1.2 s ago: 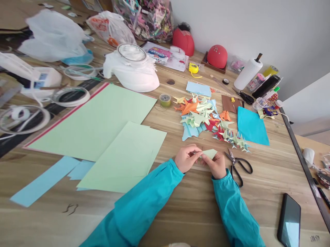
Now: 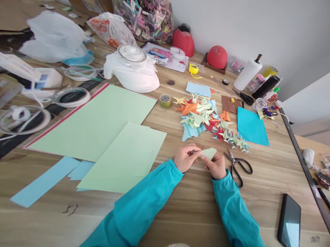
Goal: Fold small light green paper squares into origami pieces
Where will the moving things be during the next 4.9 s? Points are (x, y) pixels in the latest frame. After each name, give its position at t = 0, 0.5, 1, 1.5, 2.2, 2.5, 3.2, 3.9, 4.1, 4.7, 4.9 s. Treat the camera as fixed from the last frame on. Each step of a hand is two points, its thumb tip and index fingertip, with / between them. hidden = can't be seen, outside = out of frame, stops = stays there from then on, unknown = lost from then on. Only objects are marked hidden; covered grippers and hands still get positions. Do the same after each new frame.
left hand: (204, 152)/(203, 155) (204, 152)/(203, 154) (202, 150)/(202, 153) (203, 150)/(203, 153) (204, 152)/(203, 155) (206, 154)/(203, 155) (204, 154)/(202, 148) (205, 156)/(202, 152) (207, 158)/(205, 150) stops
right hand: (201, 156)/(202, 161) (202, 158)/(207, 165) (205, 155)/(209, 166) (204, 156)/(212, 166) (202, 157)/(203, 163) (203, 157)/(203, 163) (204, 155)/(204, 159) (205, 155)/(204, 163) (204, 156)/(203, 161) (205, 156)/(205, 156) (206, 155)/(204, 158)

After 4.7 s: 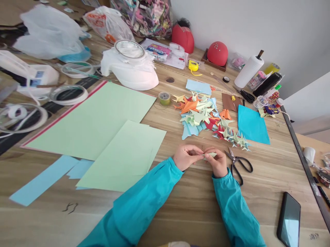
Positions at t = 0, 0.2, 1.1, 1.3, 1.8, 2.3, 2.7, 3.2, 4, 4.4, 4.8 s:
light green folded origami paper: (210, 156) (210, 155) (207, 158) (209, 156) (209, 154) (207, 152) (206, 148) (203, 150) (201, 152) stops
left hand: (207, 157)/(203, 154) (207, 157)/(203, 154) (208, 155)/(204, 156) (207, 155)/(204, 156) (203, 149)/(203, 147) (205, 152)/(203, 153) (203, 148)/(202, 144) (204, 148)/(201, 143) (200, 147)/(202, 145) (202, 147)/(204, 146) (203, 148)/(205, 145)
right hand: (205, 155)/(205, 155) (206, 154)/(204, 156) (210, 151)/(211, 158) (213, 149)/(212, 156) (217, 146)/(213, 150) (215, 148)/(211, 148) (212, 150)/(209, 148) (203, 160)/(204, 148) (210, 150)/(208, 146) (205, 154)/(207, 146) (205, 155)/(205, 149)

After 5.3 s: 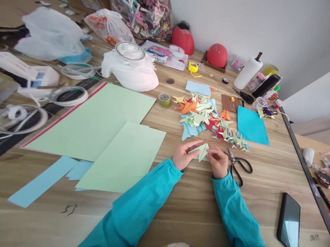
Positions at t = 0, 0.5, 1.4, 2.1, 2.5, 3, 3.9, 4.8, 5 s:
light green folded origami paper: (201, 152) (199, 150) (208, 150) (202, 156) (200, 160) (200, 161) (200, 163) (202, 166) (201, 166)
left hand: (202, 151)/(204, 142) (200, 152)/(200, 156) (203, 151)/(202, 144) (204, 151)/(204, 147) (204, 152)/(205, 150) (205, 153)/(206, 151) (206, 159)/(207, 155) stops
right hand: (206, 155)/(207, 152) (207, 155)/(210, 146) (209, 151)/(213, 145) (206, 154)/(209, 152) (204, 155)/(205, 152) (205, 155)/(205, 156) (204, 157)/(202, 163) (205, 157)/(205, 160) (205, 157)/(204, 160)

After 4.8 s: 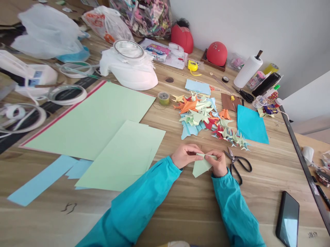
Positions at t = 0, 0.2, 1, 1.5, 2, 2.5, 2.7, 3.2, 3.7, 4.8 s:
left hand: (205, 159)/(205, 155) (205, 157)/(204, 156) (204, 152)/(200, 156) (204, 151)/(200, 155) (202, 146)/(201, 152) (204, 152)/(199, 156) (206, 154)/(199, 156) (206, 154)/(200, 157) (205, 155)/(202, 158) (204, 149)/(196, 156)

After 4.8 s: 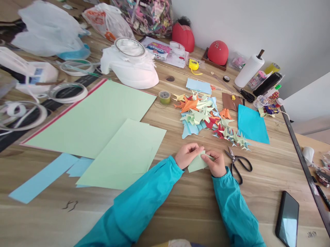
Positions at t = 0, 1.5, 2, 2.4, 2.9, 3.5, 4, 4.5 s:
light green folded origami paper: (197, 163) (197, 165) (196, 161) (196, 161) (196, 162) (194, 166) (199, 159) (206, 144)
left hand: (205, 148)/(197, 155) (206, 150)/(197, 157) (204, 146)/(195, 154) (205, 151)/(197, 156) (203, 148)/(195, 156) (206, 153)/(197, 158) (203, 146)/(198, 152) (202, 145)/(199, 148)
right hand: (202, 156)/(202, 160) (202, 157)/(202, 161) (203, 156)/(202, 159) (202, 155)/(202, 159) (201, 156)/(203, 162) (197, 160)/(198, 164) (207, 152)/(207, 155) (203, 153)/(203, 158)

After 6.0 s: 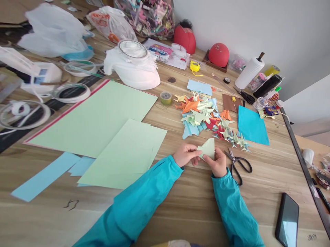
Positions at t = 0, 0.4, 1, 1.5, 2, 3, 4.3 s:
light green folded origami paper: (208, 149) (210, 149) (211, 152) (211, 150) (209, 149) (204, 139) (198, 148)
left hand: (206, 152)/(200, 158) (206, 151)/(202, 156) (205, 151)/(203, 156) (205, 151)/(202, 156) (206, 152)/(202, 158) (203, 143)/(203, 150) (202, 161)/(201, 160)
right hand: (203, 156)/(206, 152) (203, 154)/(206, 151) (205, 155)/(209, 150) (206, 153)/(210, 151) (205, 153)/(209, 153) (207, 145)/(205, 143) (202, 154)/(200, 151)

